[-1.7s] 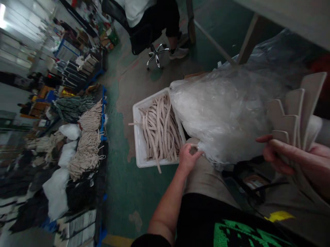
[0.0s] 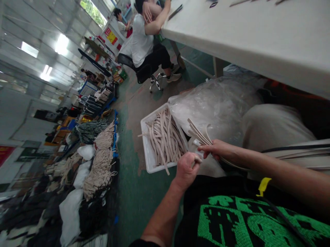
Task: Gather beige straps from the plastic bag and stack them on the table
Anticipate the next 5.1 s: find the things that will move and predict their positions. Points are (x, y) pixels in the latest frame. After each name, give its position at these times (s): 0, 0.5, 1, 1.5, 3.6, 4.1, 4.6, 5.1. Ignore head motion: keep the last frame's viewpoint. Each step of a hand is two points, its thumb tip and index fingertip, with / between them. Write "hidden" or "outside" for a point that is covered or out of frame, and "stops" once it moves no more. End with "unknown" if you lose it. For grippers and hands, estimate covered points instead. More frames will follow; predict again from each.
bundle of beige straps: hidden (212, 128) (207, 136) (216, 125) (208, 138) stops
clear plastic sleeve: (198, 154) (208, 147) (205, 152) (143, 131) (173, 147) (166, 145) (176, 146) (172, 144)
left hand: (197, 162)/(200, 164) (188, 159)/(192, 156) (212, 154)/(212, 157) (97, 117)/(103, 113) (188, 146)/(187, 147) (189, 146)/(191, 147) (189, 145)/(191, 146) (189, 143)/(190, 145)

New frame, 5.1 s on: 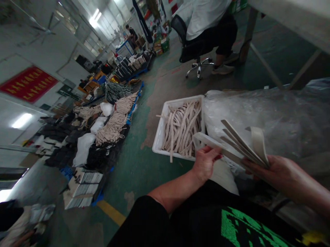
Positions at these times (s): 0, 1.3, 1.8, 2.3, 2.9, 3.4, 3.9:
bundle of beige straps: (253, 152) (254, 152) (264, 148) (276, 143) (309, 137) (305, 137) outside
clear plastic sleeve: (201, 139) (218, 148) (223, 162) (261, 200) (211, 171) (238, 169) (247, 157)
beige strap: (229, 156) (257, 185) (231, 168) (262, 186) (228, 155) (257, 157) (262, 153)
left hand: (225, 149)/(221, 150) (245, 166)/(247, 174) (184, 132)/(187, 129) (252, 150)/(253, 152) (249, 151)/(243, 161) (263, 163)/(259, 173) (206, 167)/(217, 154)
right hand: (241, 159)/(251, 172) (238, 165)/(235, 164) unknown

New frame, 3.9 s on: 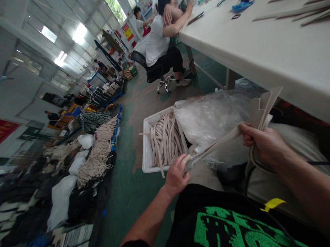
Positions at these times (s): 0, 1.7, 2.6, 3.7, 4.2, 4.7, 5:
bundle of beige straps: (262, 118) (238, 125) hidden hidden (223, 132) (226, 129) (224, 129)
clear plastic sleeve: hidden (195, 154) (201, 152) (216, 166) (211, 156) (210, 163) (213, 162)
left hand: (187, 172)/(190, 157) (193, 160)/(191, 162) (204, 150)/(200, 139) (224, 182)/(228, 171) (221, 162)/(210, 150) (213, 171)/(214, 171) (217, 182)/(206, 187)
right hand: (236, 125)/(245, 129) (219, 132)/(223, 136) unknown

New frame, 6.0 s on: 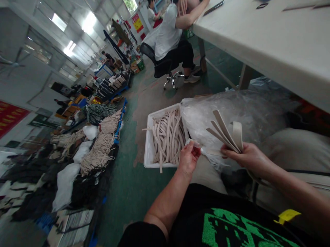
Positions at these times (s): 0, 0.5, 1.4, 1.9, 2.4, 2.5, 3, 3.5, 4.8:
bundle of beige straps: (230, 139) (226, 145) (225, 149) (215, 147) (222, 147) (217, 148) (223, 147) (218, 147) (222, 150)
clear plastic sleeve: (193, 144) (199, 149) (191, 148) (184, 146) (182, 145) (185, 144) (187, 147) (191, 145) (194, 150)
left hand: (192, 140)/(194, 144) (200, 145)/(200, 150) (202, 147)/(200, 152) (203, 149)/(205, 151) (199, 148)/(199, 151) (202, 149)/(203, 152) (200, 148)/(199, 151) (208, 150)/(209, 151) (215, 158)/(230, 170)
right hand: (219, 151)/(223, 151) (215, 152)/(223, 157) (218, 157)/(226, 162) (215, 155)/(219, 159) (216, 156)/(219, 158) (215, 155)/(216, 156) (216, 155)/(213, 151) (216, 154)/(210, 150) (219, 162)/(224, 165)

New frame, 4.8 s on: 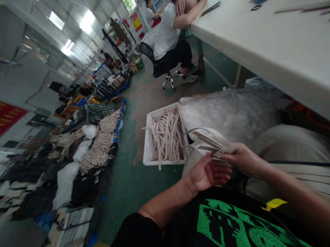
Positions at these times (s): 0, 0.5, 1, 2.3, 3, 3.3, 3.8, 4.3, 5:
bundle of beige straps: (217, 145) (233, 134) (222, 134) (252, 122) (249, 121) (245, 123) (241, 125) (241, 125) (215, 138)
clear plastic sleeve: (191, 146) (194, 156) (224, 176) (194, 152) (142, 139) hidden hidden hidden hidden
beige strap: (206, 152) (201, 159) (224, 165) (203, 151) (142, 139) hidden hidden hidden hidden
left hand: (210, 153)/(224, 164) (165, 135)/(166, 136) unknown
right hand: (213, 156)/(218, 159) (227, 148)/(230, 158) (212, 142)/(213, 145) (230, 131)/(237, 136) (228, 130)/(230, 131) (226, 130)/(228, 132) (225, 131)/(225, 133) (224, 131)/(225, 132) (209, 149)/(203, 145)

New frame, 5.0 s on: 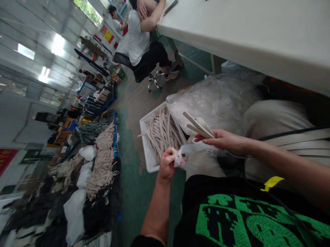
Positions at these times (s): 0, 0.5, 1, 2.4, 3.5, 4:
bundle of beige straps: (204, 130) (203, 128) hidden (203, 131) (207, 122) (208, 121)
clear plastic sleeve: (188, 149) (181, 144) (179, 141) (185, 130) (238, 187) hidden
left hand: (175, 155)/(174, 158) (167, 146)/(165, 149) (153, 130)/(155, 135) (169, 127)/(171, 129) (191, 150)/(215, 172) unknown

